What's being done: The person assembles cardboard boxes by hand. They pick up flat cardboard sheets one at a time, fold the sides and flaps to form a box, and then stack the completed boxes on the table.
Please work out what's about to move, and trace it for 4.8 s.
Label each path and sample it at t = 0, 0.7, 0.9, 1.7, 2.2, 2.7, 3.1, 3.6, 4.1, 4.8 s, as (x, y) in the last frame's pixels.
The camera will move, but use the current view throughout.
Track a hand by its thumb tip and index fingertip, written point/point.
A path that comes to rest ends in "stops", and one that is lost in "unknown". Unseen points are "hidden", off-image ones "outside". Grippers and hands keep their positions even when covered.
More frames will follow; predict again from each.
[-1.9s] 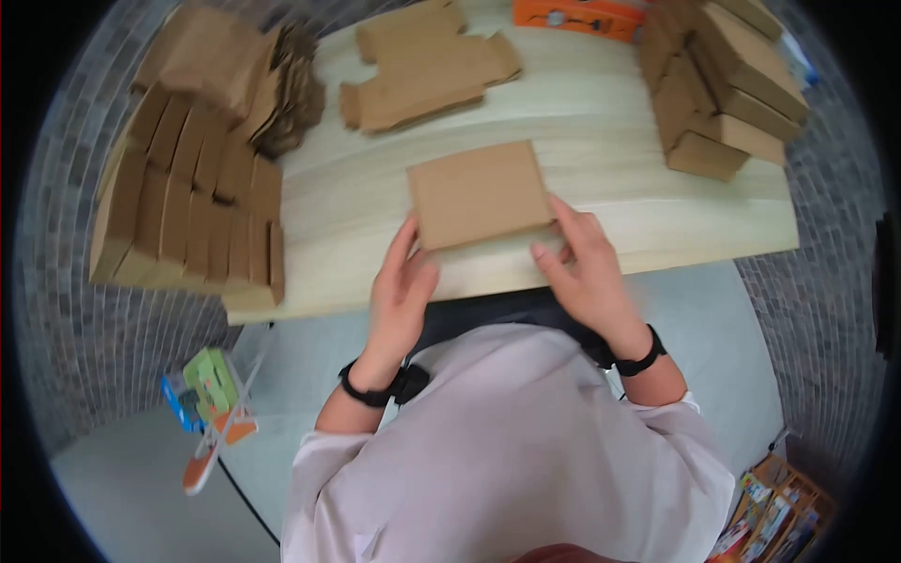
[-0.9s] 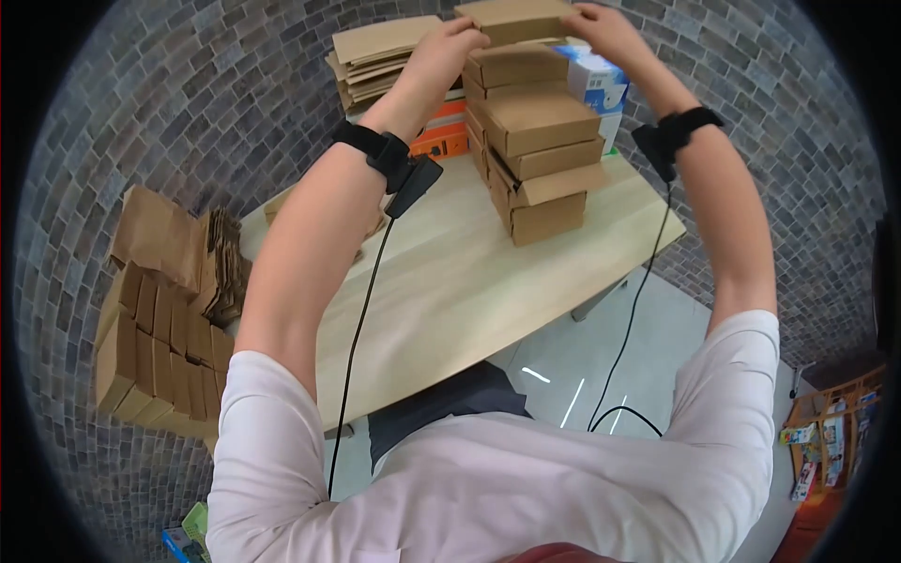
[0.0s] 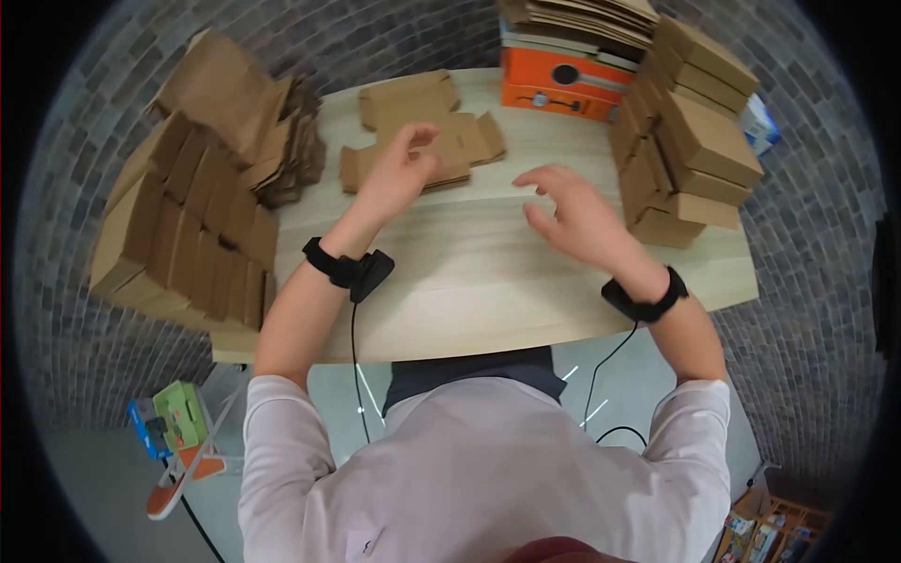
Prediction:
brown fold-up cardboard box: (420, 121) (404, 139) (407, 140) (403, 141) (399, 138) (432, 276) (446, 268) (438, 281) (439, 282) (441, 289)
left hand: (437, 159)/(435, 132) (364, 182)/(342, 155) (359, 178)/(339, 157) (334, 155)/(328, 152) (312, 153)/(309, 152) (366, 327)/(360, 305) (392, 316)/(379, 297) (394, 332)/(387, 298) (382, 335)/(379, 290) (380, 346)/(380, 297)
right hand: (531, 209)/(523, 184) (486, 154)/(495, 138) (487, 150)/(496, 144) (489, 137)/(496, 138) (494, 135)/(499, 138) (535, 309)/(537, 310) (505, 302)/(519, 285) (502, 305)/(514, 282) (529, 311)/(519, 290) (525, 304)/(511, 263)

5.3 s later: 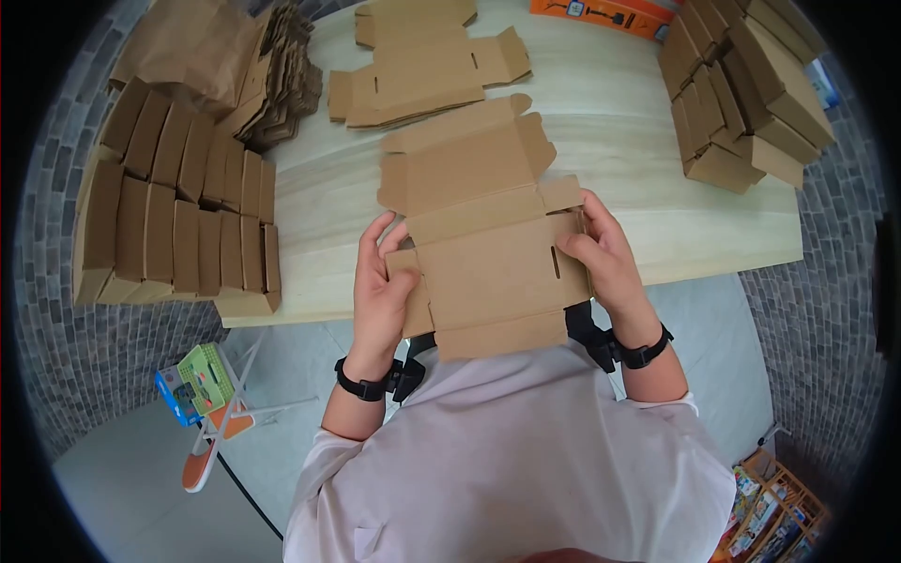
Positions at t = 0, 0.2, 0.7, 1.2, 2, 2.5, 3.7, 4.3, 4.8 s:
brown fold-up cardboard box: (479, 229) (476, 228) (470, 221) (487, 274) (489, 275) (489, 264) (512, 264) (515, 280) (522, 287)
left hand: (414, 274)/(398, 216) (412, 271)/(400, 217) (408, 264)/(400, 223) (427, 255)/(432, 228) (436, 255)/(432, 227) (427, 249)/(424, 225) (445, 253)/(441, 216) (475, 283)/(445, 213) (475, 339)/(491, 289)
right hand: (562, 238)/(551, 194) (560, 246)/(551, 193) (584, 262)/(556, 204) (552, 262)/(546, 204) (541, 261)/(555, 197) (548, 262)/(563, 194) (566, 243)/(585, 192) (557, 260)/(557, 200) (557, 276)/(556, 218)

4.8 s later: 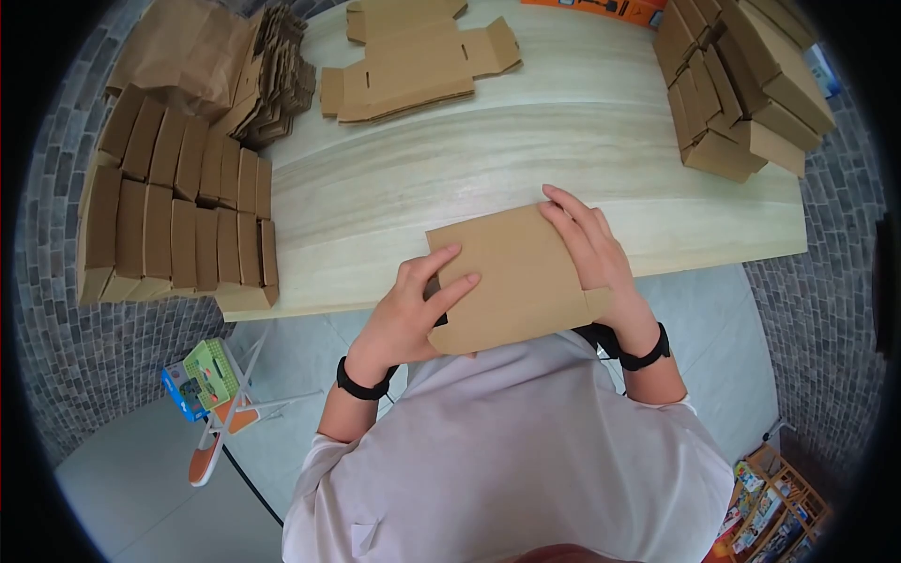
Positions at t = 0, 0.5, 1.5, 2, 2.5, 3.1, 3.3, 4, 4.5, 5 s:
brown fold-up cardboard box: (512, 277) (491, 254) (477, 233) (475, 235) (482, 210) (618, 148) (811, 72) (798, 56) (797, 63) (797, 63)
left hand: (467, 330)/(481, 279) (437, 279)/(424, 218) (378, 262)/(408, 231) (406, 259)/(396, 210) (397, 263)/(404, 222) (492, 280)/(477, 153) (766, 126)/(747, 5) (800, 70)/(750, 14) (778, 93)/(745, 16) (336, 97)/(317, 82)
right hand: (548, 265)/(545, 206) (554, 278)/(545, 223) (561, 245)/(529, 211) (551, 244)/(540, 199) (545, 250)/(548, 198) (692, 270)/(742, 193) unknown

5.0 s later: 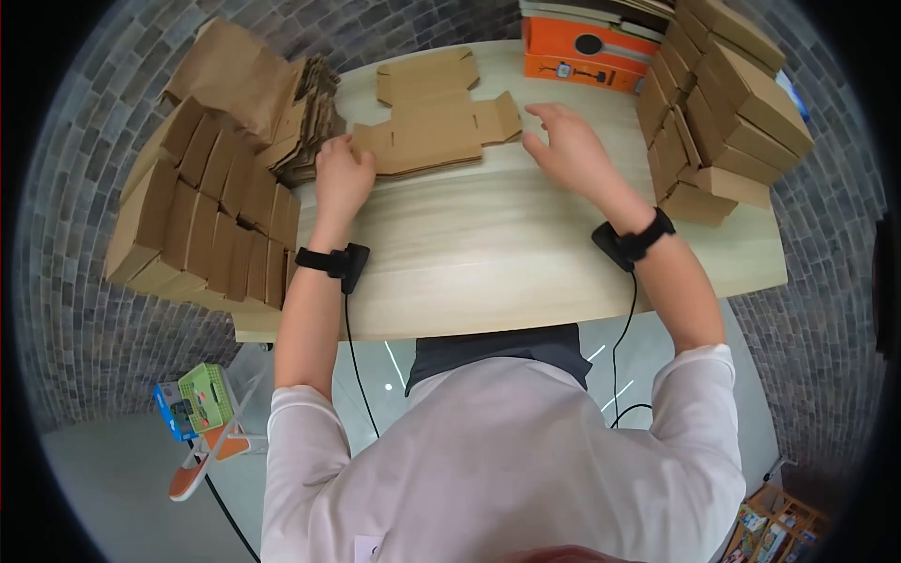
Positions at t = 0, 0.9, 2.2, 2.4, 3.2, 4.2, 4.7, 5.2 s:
brown fold-up cardboard box: (431, 117) (427, 115) (474, 257) (474, 258) (473, 261) (480, 254) stops
left hand: (367, 151)/(351, 135) (364, 145)/(354, 124) (418, 301)/(402, 269) (409, 294)/(395, 268) (440, 373)/(417, 306) (429, 322)/(429, 293) (429, 294)/(420, 242) (431, 293)/(418, 247)
right hand: (531, 136)/(529, 111) (490, 121)/(507, 122) (539, 286)/(554, 252) (541, 276)/(552, 251) (549, 286)/(548, 253) (531, 288)/(543, 248) (546, 285)/(543, 235) (539, 285)/(543, 240)

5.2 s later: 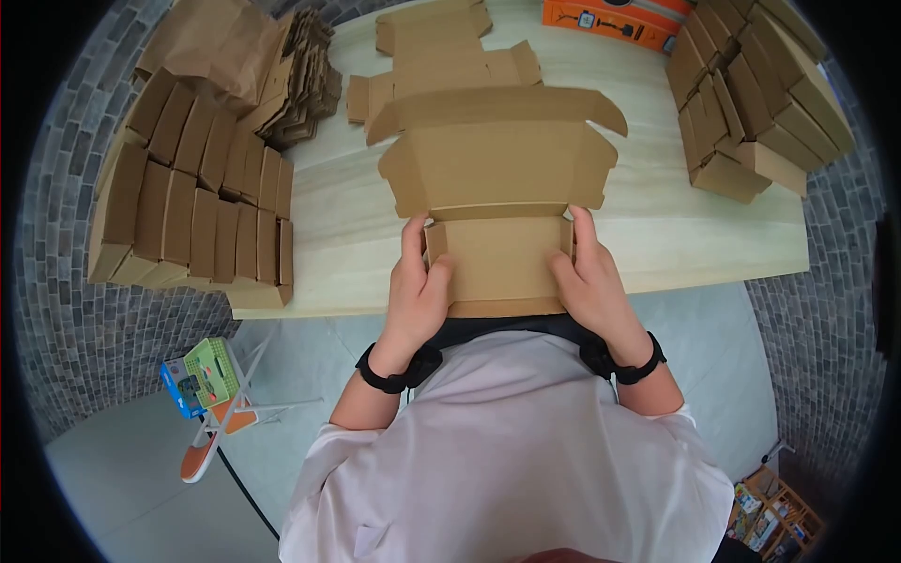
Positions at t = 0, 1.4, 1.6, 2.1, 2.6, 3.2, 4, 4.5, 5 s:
brown fold-up cardboard box: (500, 215) (500, 260) (498, 278) (499, 292) (498, 272) (486, 267) (491, 275) stops
left hand: (441, 262)/(424, 210) (430, 254)/(433, 218) (426, 267)/(439, 239) (417, 314)/(445, 289) (443, 284)/(427, 236) (427, 271)/(399, 206) (406, 299)/(426, 234) (400, 281)/(431, 239) (401, 301)/(437, 244)
right hand: (562, 255)/(567, 205) (553, 265)/(553, 206) (554, 276)/(548, 222) (565, 309)/(540, 272) (550, 290)/(567, 222) (576, 261)/(548, 222) (567, 281)/(546, 249) (568, 285)/(545, 251) (563, 302)/(561, 248)

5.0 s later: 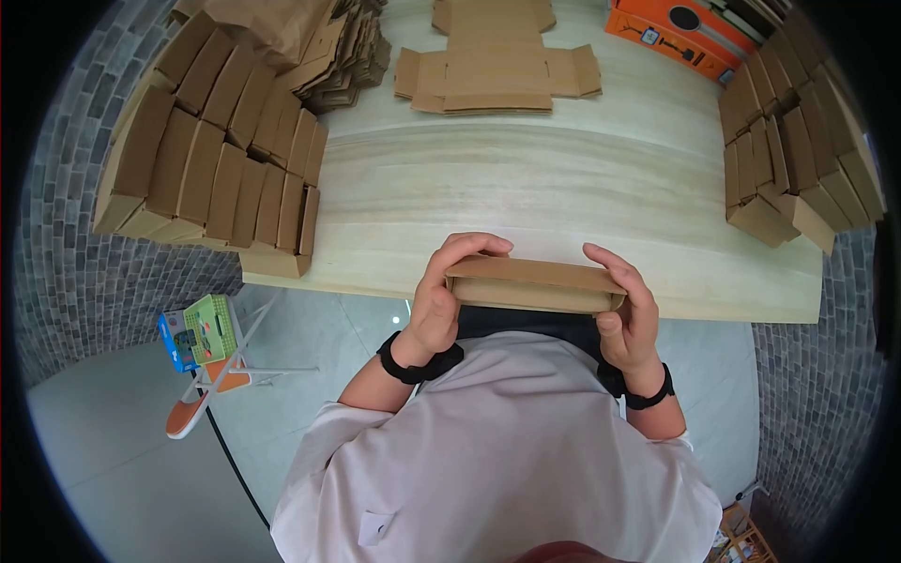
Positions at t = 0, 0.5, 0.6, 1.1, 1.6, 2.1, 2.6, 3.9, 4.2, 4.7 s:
brown fold-up cardboard box: (535, 284) (532, 283) (530, 284) (533, 283) (531, 284) (529, 285) (526, 249) hidden hidden hidden
left hand: (440, 297)/(483, 241) (445, 282)/(481, 249) (440, 281)/(477, 246) (447, 279)/(486, 240) (436, 288)/(474, 254) (466, 319)/(479, 278) (474, 297)/(471, 283) unknown
right hand: (600, 321)/(606, 266) (599, 325)/(598, 275) (599, 327)/(599, 276) (597, 331)/(608, 270) (600, 324)/(605, 274) (586, 316)/(589, 293) (586, 311)/(583, 312) unknown

